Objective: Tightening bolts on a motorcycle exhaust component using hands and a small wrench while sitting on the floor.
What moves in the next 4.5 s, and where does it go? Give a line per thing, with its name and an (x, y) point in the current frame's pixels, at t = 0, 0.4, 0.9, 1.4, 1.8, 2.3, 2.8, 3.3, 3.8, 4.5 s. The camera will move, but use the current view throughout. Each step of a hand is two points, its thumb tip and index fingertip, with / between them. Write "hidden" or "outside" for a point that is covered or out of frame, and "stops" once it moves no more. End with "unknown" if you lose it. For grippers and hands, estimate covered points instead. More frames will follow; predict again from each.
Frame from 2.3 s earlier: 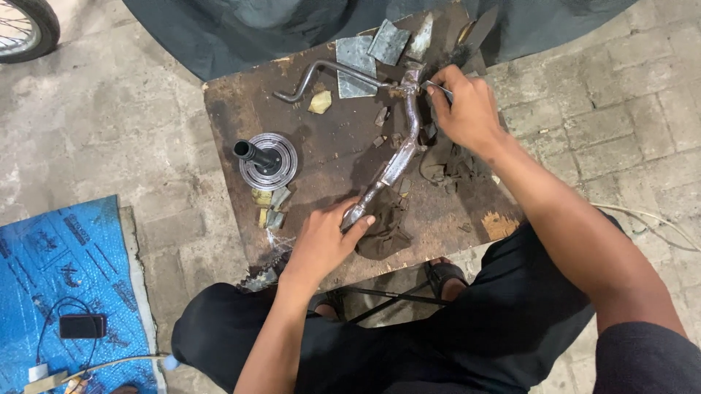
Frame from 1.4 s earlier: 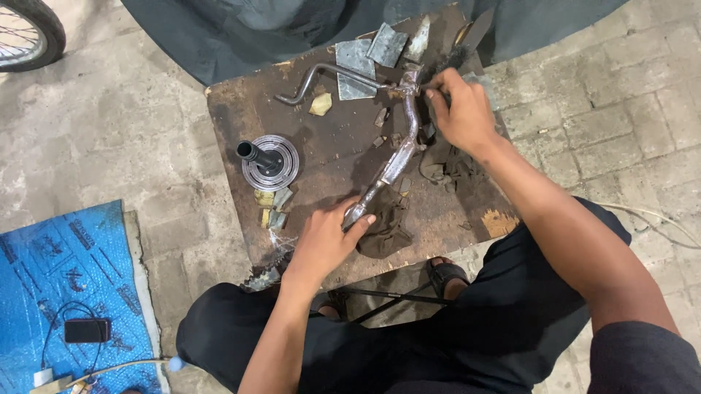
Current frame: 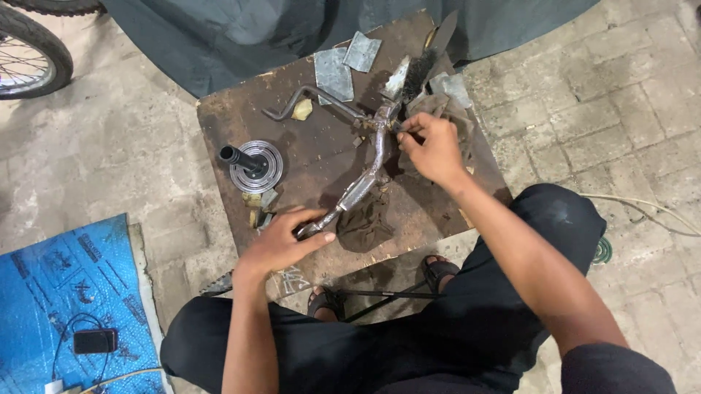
small flat metal blade tool: (404, 130) (408, 127) (409, 137) (417, 134) (434, 155) (424, 160) (422, 146) (420, 135) (407, 127) (403, 128)
left hand: (334, 236)/(327, 216) (345, 223)/(341, 210) (349, 222)/(339, 209) (347, 223)/(338, 208) (347, 221)/(339, 207) (346, 224)/(339, 209) stops
right hand: (404, 136)/(405, 129) (408, 129)/(408, 126) (404, 129)/(406, 123) (421, 130)/(424, 121) (439, 159)/(437, 150) (434, 165)/(425, 157) (424, 146)/(423, 141) (421, 135)/(416, 131) (409, 131)/(407, 134) (406, 131)/(405, 136)

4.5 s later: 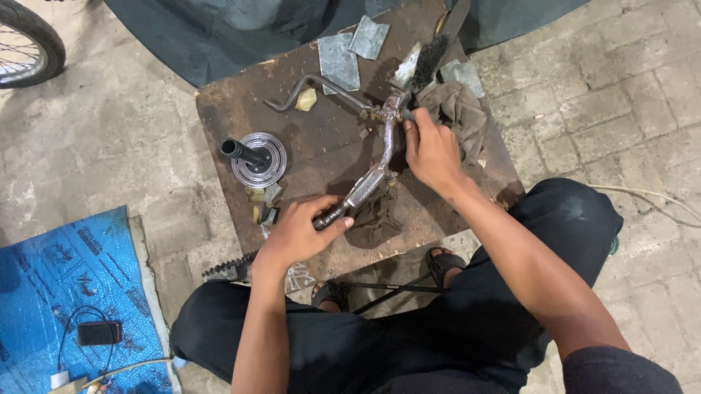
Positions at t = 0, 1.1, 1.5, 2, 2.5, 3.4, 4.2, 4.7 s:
left hand: (351, 222)/(340, 203) (356, 214)/(347, 187) (350, 203)/(356, 188) (348, 206)/(354, 189) stops

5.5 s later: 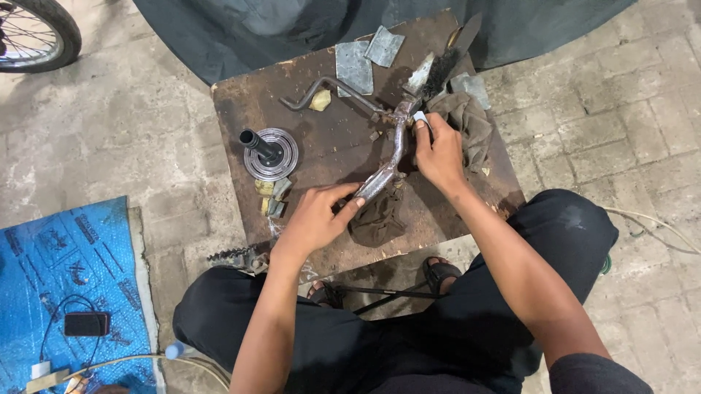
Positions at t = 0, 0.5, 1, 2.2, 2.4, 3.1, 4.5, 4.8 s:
small flat metal blade tool: (422, 119) (419, 120) (419, 121) (427, 125) (434, 113) (416, 140) (440, 120) (447, 107)
right hand: (426, 121)/(416, 129) (419, 124)/(413, 133) (418, 124)/(414, 134) (429, 132)/(425, 125) (434, 120)/(425, 114) (427, 148)/(423, 140) (440, 128)/(438, 124) (463, 119)/(447, 113)

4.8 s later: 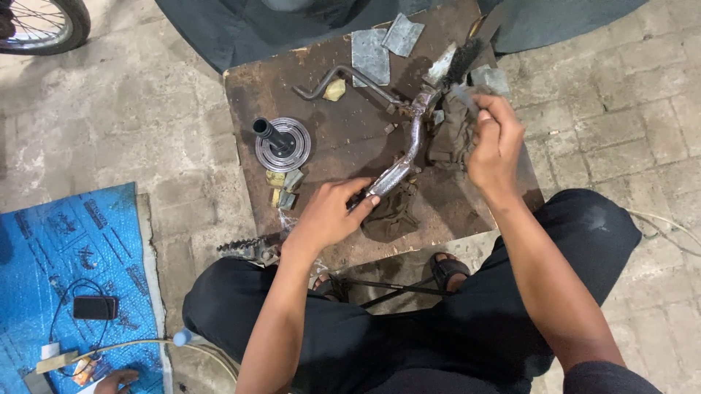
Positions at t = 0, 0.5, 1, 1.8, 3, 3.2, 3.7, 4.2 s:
small flat metal blade tool: (468, 101) (429, 130) (438, 129) (427, 136) (425, 127) (425, 127) (442, 110) (427, 122)
right hand: (485, 114)/(466, 106) (439, 139)/(435, 122) (438, 141)/(442, 135) (434, 147)/(440, 158) (431, 137)/(437, 148) (431, 135)/(435, 147) (441, 122)/(440, 126) (431, 127)/(430, 136)

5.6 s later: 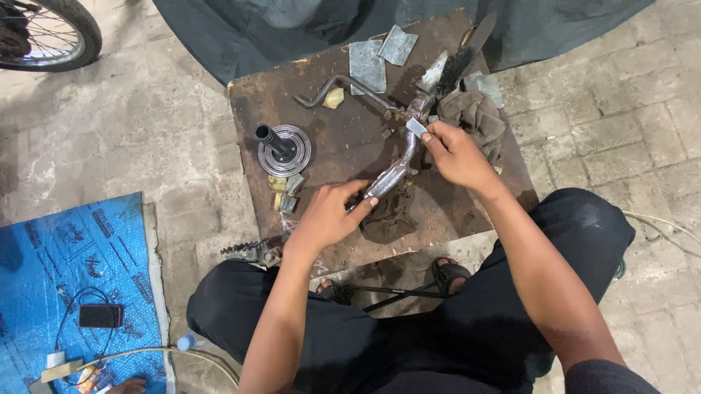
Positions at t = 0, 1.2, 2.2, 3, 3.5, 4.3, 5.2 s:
small flat metal blade tool: (419, 129) (423, 120) (418, 140) (442, 126) (434, 137) (455, 119) (429, 139)
right hand: (429, 134)/(425, 147) (428, 126)/(427, 137) (422, 146)/(424, 150) (435, 140)/(437, 135) (436, 149)/(441, 150) (448, 134)/(445, 133) (435, 152)/(438, 160)

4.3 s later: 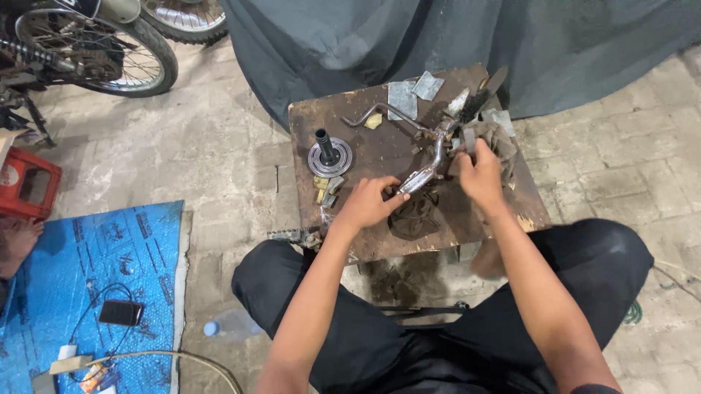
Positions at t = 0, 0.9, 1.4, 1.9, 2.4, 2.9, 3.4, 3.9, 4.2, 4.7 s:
small flat metal blade tool: (470, 142) (448, 156) (450, 147) (446, 145) (447, 145) (444, 141) (444, 143) stops
right hand: (464, 153)/(462, 153) (453, 166)/(454, 176) (453, 153)/(456, 161) (452, 148)/(449, 158) (452, 151)/(449, 161) (450, 146)/(448, 159) (449, 148)/(447, 159) (450, 148)/(448, 164) (446, 154)/(445, 168) (451, 151)/(448, 165)

